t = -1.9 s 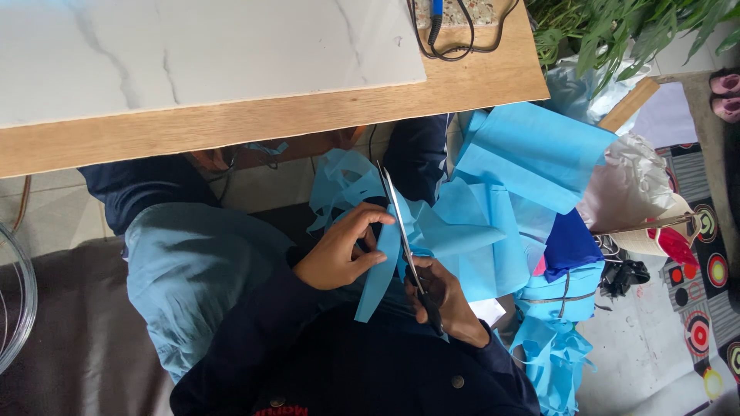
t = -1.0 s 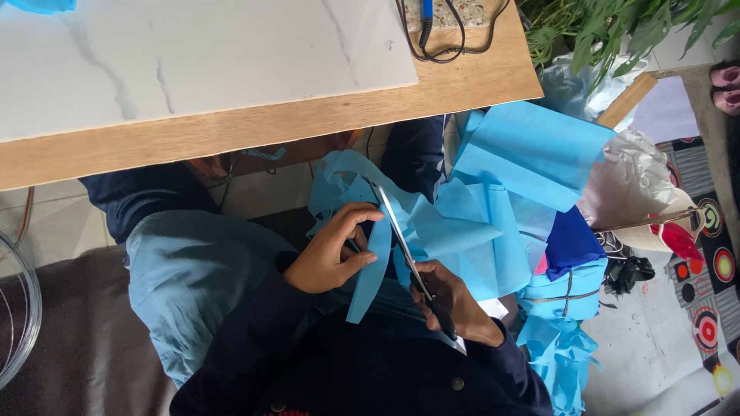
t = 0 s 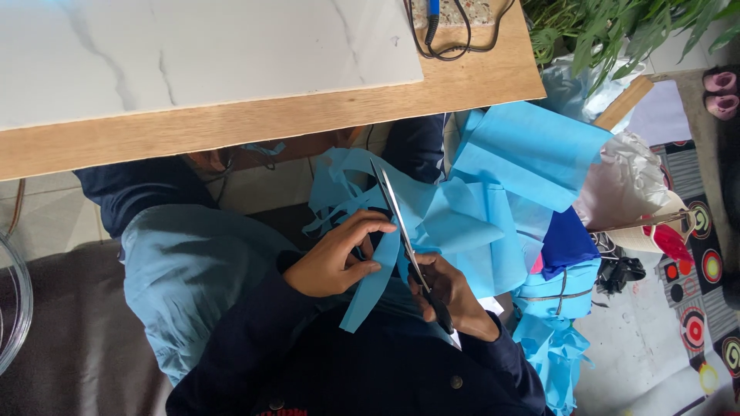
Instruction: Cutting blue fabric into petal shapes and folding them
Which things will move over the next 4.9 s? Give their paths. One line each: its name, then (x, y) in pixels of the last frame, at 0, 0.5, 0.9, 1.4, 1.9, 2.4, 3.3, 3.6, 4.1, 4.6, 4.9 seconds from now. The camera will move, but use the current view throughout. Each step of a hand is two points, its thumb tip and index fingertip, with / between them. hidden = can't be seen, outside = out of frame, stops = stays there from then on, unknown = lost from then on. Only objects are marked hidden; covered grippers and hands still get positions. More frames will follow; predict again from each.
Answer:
black-handled scissors: (414, 263) (417, 263) (418, 268) (416, 261) (415, 262) (416, 267) (410, 258) (407, 258) (405, 257) stops
blue fabric petal: (372, 283) (367, 287) (368, 282) (368, 288) (365, 290) (362, 292) (381, 250) (378, 246) (373, 239) (351, 234) (352, 237)
blue fabric petal: hidden hidden hidden hidden hidden hidden (378, 253) (376, 250) (369, 244) (348, 236) (348, 241)
left hand: (376, 259)/(395, 227) (373, 264)/(394, 235) (371, 257)/(391, 227) (373, 263)/(393, 232) (372, 266)/(394, 236) (367, 267)/(390, 236) (372, 236)/(376, 213) (370, 233)/(373, 229) (360, 222)/(369, 214) (353, 213)/(356, 201) (346, 210)/(363, 203)
right hand: (422, 322)/(407, 262) (427, 326)/(413, 264) (433, 328)/(412, 271) (428, 322)/(409, 263) (425, 325)/(413, 264) (427, 325)/(411, 266) (426, 320)/(404, 263) (423, 316)/(403, 262) (417, 312)/(399, 258) (412, 311)/(395, 259) (410, 308)/(393, 260)

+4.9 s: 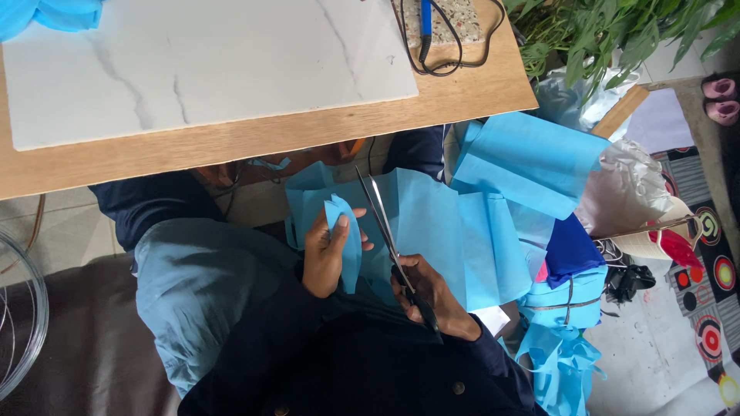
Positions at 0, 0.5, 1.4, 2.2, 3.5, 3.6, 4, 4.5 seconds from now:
black-handled scissors: (397, 261) (388, 262) (385, 262) (386, 262) (390, 268) (390, 268) (405, 252) (514, 83)
blue fabric petal: (350, 243) (355, 242) (360, 256) (359, 257) (354, 262) (353, 262) (353, 257) (341, 243)
blue fabric petal: (347, 246) (346, 247) (353, 261) (352, 261) (350, 267) (349, 267) (346, 262) (333, 245)
left hand: (344, 217)/(361, 209) (347, 216)/(352, 221) (359, 218)/(352, 248) (359, 224)/(357, 245) (361, 226)/(352, 250) (360, 227)/(352, 249) (362, 225)/(358, 246) (331, 211)/(335, 200)
right hand: (407, 310)/(391, 264) (399, 314)/(384, 268) (389, 312)/(378, 263) (388, 315)/(381, 261) (394, 321)/(386, 264) (393, 321)/(385, 263) (405, 308)/(404, 254) (500, 127)/(519, 93)

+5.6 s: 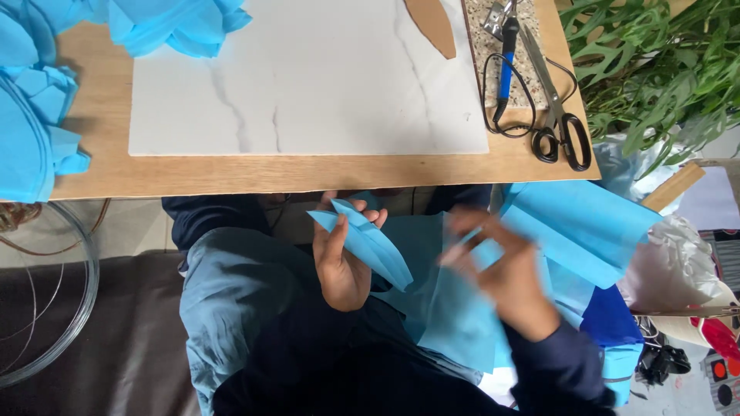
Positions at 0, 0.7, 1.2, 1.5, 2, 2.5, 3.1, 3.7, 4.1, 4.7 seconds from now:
blue fabric petal: (372, 243) (317, 247) (431, 114) (412, 82) (426, 89) stops
blue fabric petal: (362, 248) (301, 261) (285, 258) (305, 254) (336, 224) (363, 227) (341, 81) (351, 89) (376, 107) (352, 87)
left hand: (342, 219)/(334, 193) (283, 238)/(262, 211) (259, 241)/(215, 215) (279, 237)/(243, 200) (358, 232)/(348, 209) (341, 216)/(335, 214) (65, 159)/outside (244, 129)/(179, 74) (391, 85)/outside (247, 127)/(141, 71)
right hand: (444, 252)/(453, 227) (338, 271)/(350, 267) (435, 172)/(448, 171) (404, 144)/(416, 114) (358, 240)/(374, 250) (381, 229)/(390, 241) (359, 112)/(367, 82) (365, 127)/(381, 84) (389, 164)/(404, 124) (388, 196)/(405, 158)

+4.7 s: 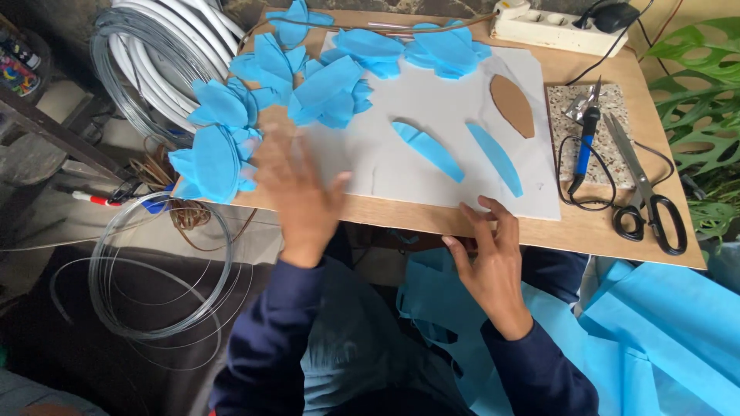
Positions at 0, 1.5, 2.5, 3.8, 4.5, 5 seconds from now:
blue fabric sheet with cutouts: (472, 324) (472, 324) (472, 324) (472, 324) (472, 324) (505, 343)
blue fabric petal: (496, 158) (496, 158) (496, 158) (501, 152) (478, 186) (478, 186)
blue fabric petal: (428, 149) (438, 154) (430, 166) (427, 115) hidden hidden
left hand: (350, 170)/(299, 130) (404, 152)/(435, 124) (416, 165)/(421, 160) (439, 148)/(421, 115) (430, 306)/(443, 300) (428, 331)/(424, 319)
right hand: (446, 235)/(463, 205) (481, 255)/(505, 233) (437, 194)/(439, 176) (501, 173)/(508, 159) (545, 296)/(536, 270) outside/(499, 382)

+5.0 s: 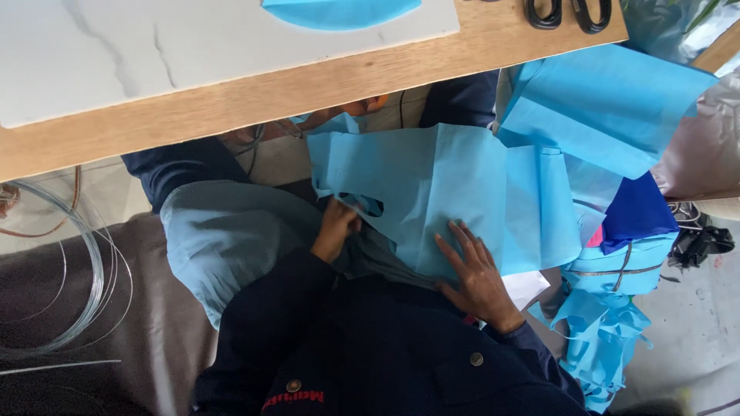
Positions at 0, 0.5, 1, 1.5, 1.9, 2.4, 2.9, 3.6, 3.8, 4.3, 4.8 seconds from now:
blue fabric sheet with cutouts: (430, 199) (432, 192) (412, 197) (476, 174) (498, 162) (470, 195) (444, 186) (447, 188) (447, 186) (441, 189) (439, 188)
left hand: (357, 208)/(350, 196) (322, 162)/(315, 156) (284, 177)/(267, 171) (347, 195)/(343, 184) (321, 185)/(318, 177) (413, 213)/(428, 200) (412, 233)/(412, 225) (413, 206)/(419, 198) (418, 202)/(418, 198) (376, 217)/(376, 214) (395, 196)/(404, 187)
right hand: (438, 283)/(433, 237) (431, 265)/(444, 223) (422, 147)/(437, 107) (578, 135)/(583, 103) (440, 209)/(459, 164) (487, 278)/(482, 249) (466, 186)/(465, 187) (467, 229)/(467, 193) (480, 218)/(466, 193) (472, 212)/(457, 199) (474, 208)/(458, 201)

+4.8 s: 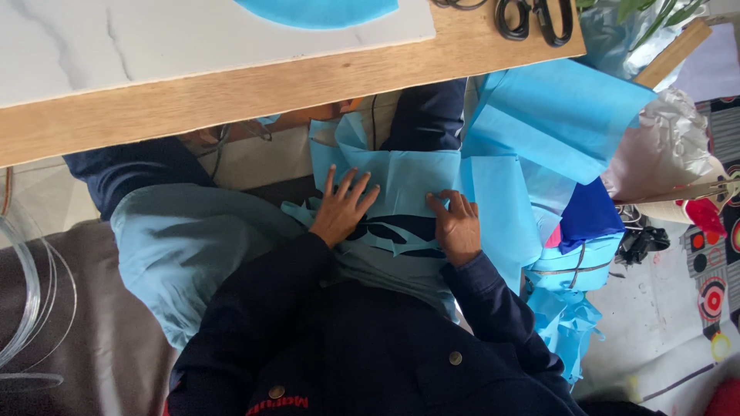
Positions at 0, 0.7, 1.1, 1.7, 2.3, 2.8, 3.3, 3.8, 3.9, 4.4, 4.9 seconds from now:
left hand: (366, 196)/(376, 186) (362, 203)/(365, 196) (364, 191)/(354, 206) (367, 187)/(354, 194) (376, 177)/(365, 184) (364, 174)/(353, 161) (417, 257)/(412, 239) (422, 234)/(419, 197) (424, 236)/(419, 200) (414, 237)/(408, 194) (381, 217)/(366, 203)
right hand: (444, 208)/(428, 200) (434, 203)/(438, 205) (427, 185)/(435, 186) (430, 188)/(444, 187) (441, 194)/(451, 195) (434, 196)/(449, 190) (433, 192)/(426, 187) (434, 200)/(427, 190) (414, 203)/(414, 185) (400, 237)/(404, 198) (408, 230)/(404, 198)

